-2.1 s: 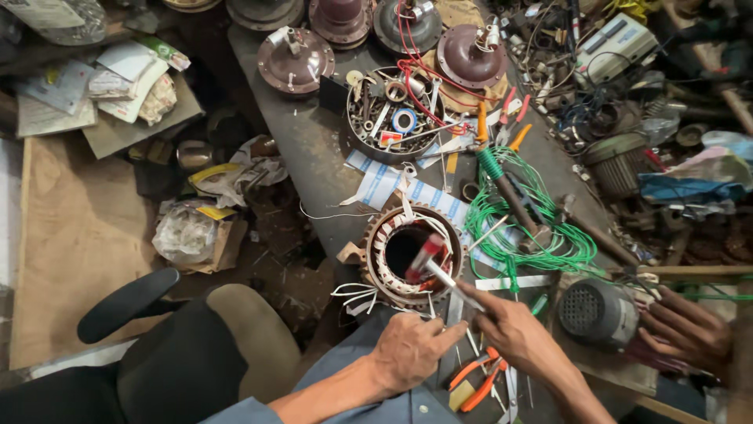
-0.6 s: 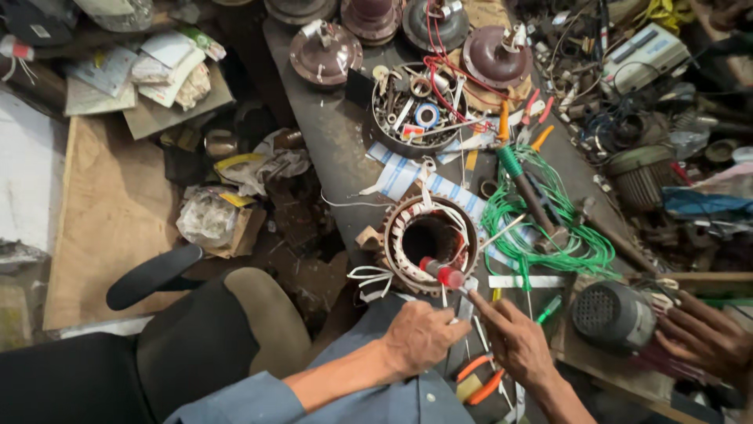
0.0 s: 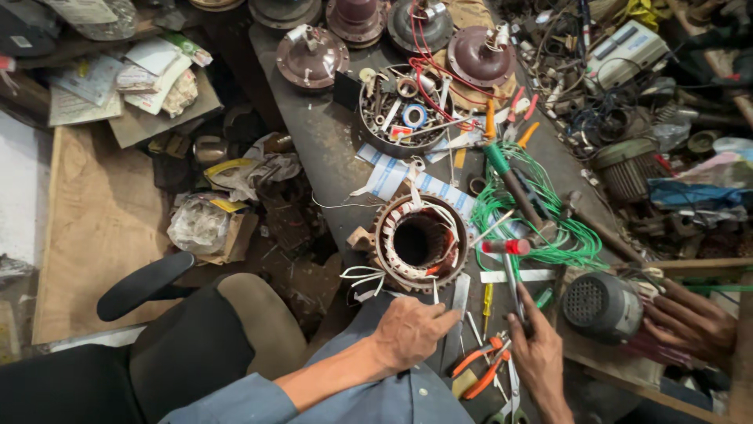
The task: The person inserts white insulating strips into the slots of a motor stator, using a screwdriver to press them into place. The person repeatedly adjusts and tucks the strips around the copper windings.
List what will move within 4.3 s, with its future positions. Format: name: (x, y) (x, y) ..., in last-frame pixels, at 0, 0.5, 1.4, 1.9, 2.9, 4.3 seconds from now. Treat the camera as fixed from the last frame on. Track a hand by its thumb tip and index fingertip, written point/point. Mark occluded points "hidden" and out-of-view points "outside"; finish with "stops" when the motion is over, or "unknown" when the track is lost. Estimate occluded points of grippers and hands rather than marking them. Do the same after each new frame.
small mallet with red faces: (514, 286) (478, 286) stops
white insulating strip: (435, 292) (428, 284) (430, 286) (430, 285) (436, 279) (421, 267)
left hand: (440, 327)/(455, 316) (444, 342)/(450, 335) (419, 290)/(435, 247) (425, 280)/(436, 242) (428, 275)/(437, 233) (422, 253)/(440, 223)
right hand: (511, 319)/(521, 286) (459, 301)/(448, 302) (434, 294)/(431, 293) (435, 288)/(433, 292) (444, 286)/(438, 297) (442, 301)/(450, 292)

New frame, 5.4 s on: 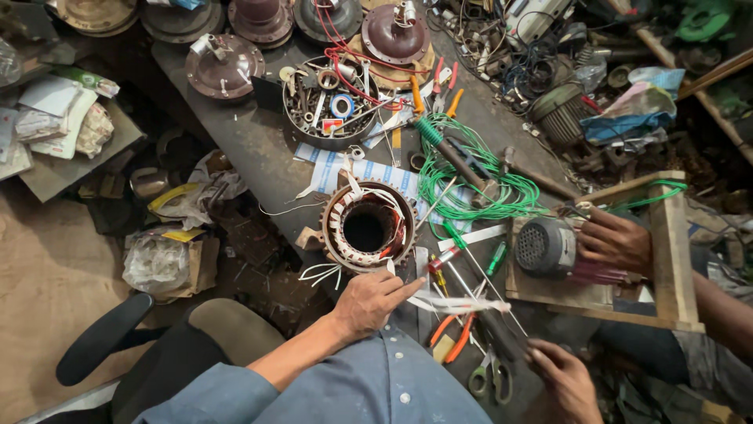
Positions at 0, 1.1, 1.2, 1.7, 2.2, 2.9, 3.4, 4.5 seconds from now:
white insulating strip: (453, 305) (421, 297) (419, 304) (432, 314) (441, 308) (399, 269) (390, 272) (392, 284)
left hand: (394, 298)/(422, 278) (419, 296)/(411, 292) (416, 296)/(408, 294) (415, 307)/(411, 303) (417, 293)/(410, 297) (418, 305)/(418, 298) (420, 308)/(421, 300) (380, 277)/(391, 286)
right hand: (536, 354)/(528, 343) (423, 287)/(426, 275) (423, 287)/(425, 276) (442, 310)/(435, 302) (447, 287)/(436, 272) (391, 246)/(380, 240) (399, 254)/(382, 246) (379, 250)/(389, 247)

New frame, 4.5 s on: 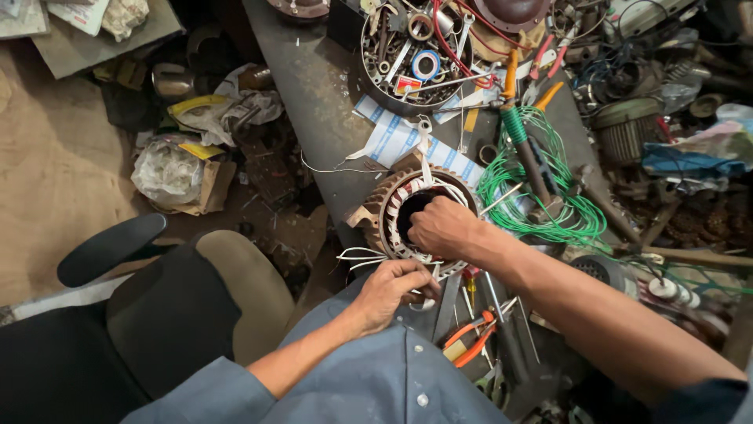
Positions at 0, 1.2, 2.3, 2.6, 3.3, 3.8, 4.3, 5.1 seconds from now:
white insulating strip: (432, 283) (444, 274) (449, 269) (450, 268) (438, 265) (431, 275) (425, 284) (415, 272)
left hand: (425, 276)/(434, 287) (432, 284)/(434, 301) (427, 276)/(429, 296) (416, 258)/(423, 273) (402, 252)/(412, 264) (401, 251)/(409, 262) (427, 255)/(423, 233) (424, 235)/(425, 234)
right hand: (423, 241)/(434, 239) (427, 231)/(427, 226) (436, 229)/(421, 227) (435, 227)/(428, 230) (428, 221)/(423, 220) (438, 227)/(435, 224) (439, 235)/(433, 223) (468, 296)/(476, 280)

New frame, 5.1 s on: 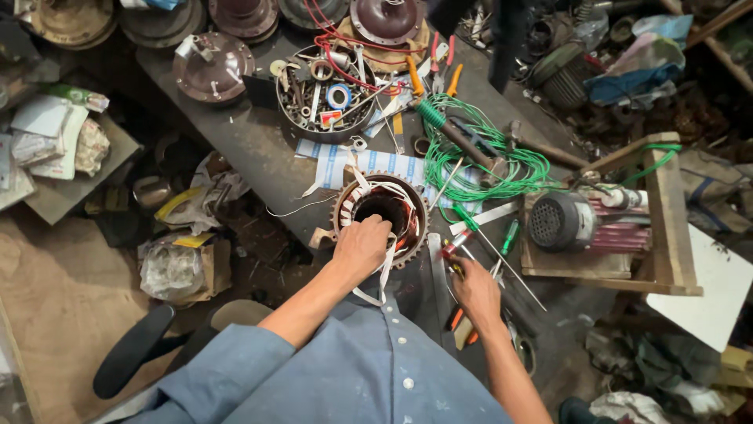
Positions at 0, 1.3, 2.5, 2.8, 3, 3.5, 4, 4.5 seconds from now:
white insulating strip: (386, 271) (374, 263) (373, 263) (373, 263) (372, 261) (379, 256) (378, 252) (378, 250)
yellow-handled screwdriver: (454, 267) (431, 246) hidden hidden hidden (436, 258) (441, 276) hidden
left hand: (381, 236)/(382, 234) (377, 239)/(387, 238) (382, 242)/(387, 239) (377, 244)/(387, 242) (378, 243)/(390, 242) (380, 243)/(385, 243) (392, 226)/(387, 228) (394, 220)/(384, 231)
right hand: (450, 276)/(453, 260) (425, 254)/(441, 235) (372, 301)/(364, 289) (372, 300)/(360, 284) (373, 306)/(368, 291) (377, 292)/(378, 282) (428, 273)/(433, 256) (405, 253)/(414, 247)

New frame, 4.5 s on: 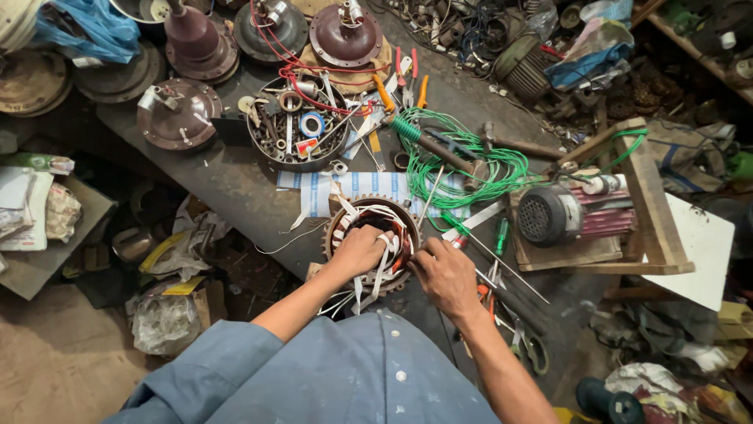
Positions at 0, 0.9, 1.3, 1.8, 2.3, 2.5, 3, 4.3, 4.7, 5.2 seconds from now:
white insulating strip: (381, 266) (413, 238) (407, 238) (405, 237) (419, 234) (409, 227) (404, 231) (403, 242) (397, 242) (387, 233)
left hand: (391, 234)/(383, 246) (385, 190)/(400, 206) (382, 208)/(386, 207) (367, 202)/(387, 206) (380, 190)/(392, 193) (364, 191)/(378, 192) (353, 194)/(363, 195) (408, 255)/(382, 217) (407, 257)/(368, 222) (428, 286)/(401, 250)
right hand: (409, 266)/(417, 259) (445, 249)/(441, 249) (444, 246)/(442, 249) (415, 256)/(417, 227) (420, 238)/(416, 229) (427, 224)/(422, 217) (430, 260)/(422, 239) (413, 237)/(407, 230) (401, 234)/(396, 223) (401, 236)/(400, 230)

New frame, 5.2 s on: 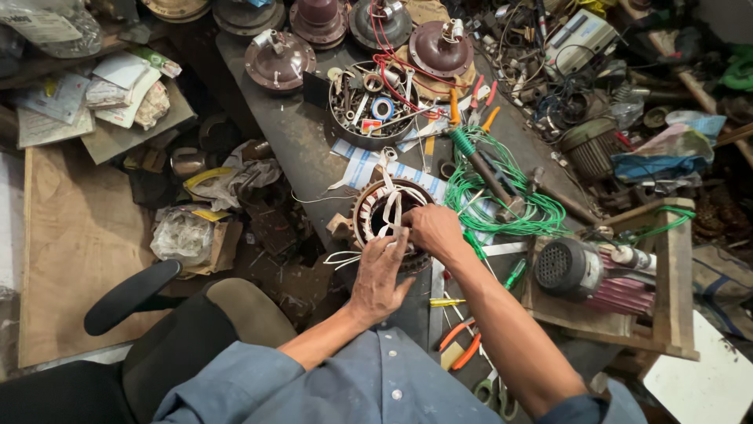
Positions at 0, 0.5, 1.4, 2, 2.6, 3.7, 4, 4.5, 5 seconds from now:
white insulating strip: (394, 218) (393, 214) (433, 251) (417, 259) (420, 260) (423, 285) (438, 277) (528, 305) (422, 305)
right hand: (405, 230)/(406, 226) (408, 224)/(408, 208) (479, 225)/(471, 225) (420, 279)/(426, 269) (418, 269)/(420, 272) (427, 266)/(429, 266) (430, 272)/(427, 284) (586, 365)/(585, 381) (465, 301)/(475, 289)

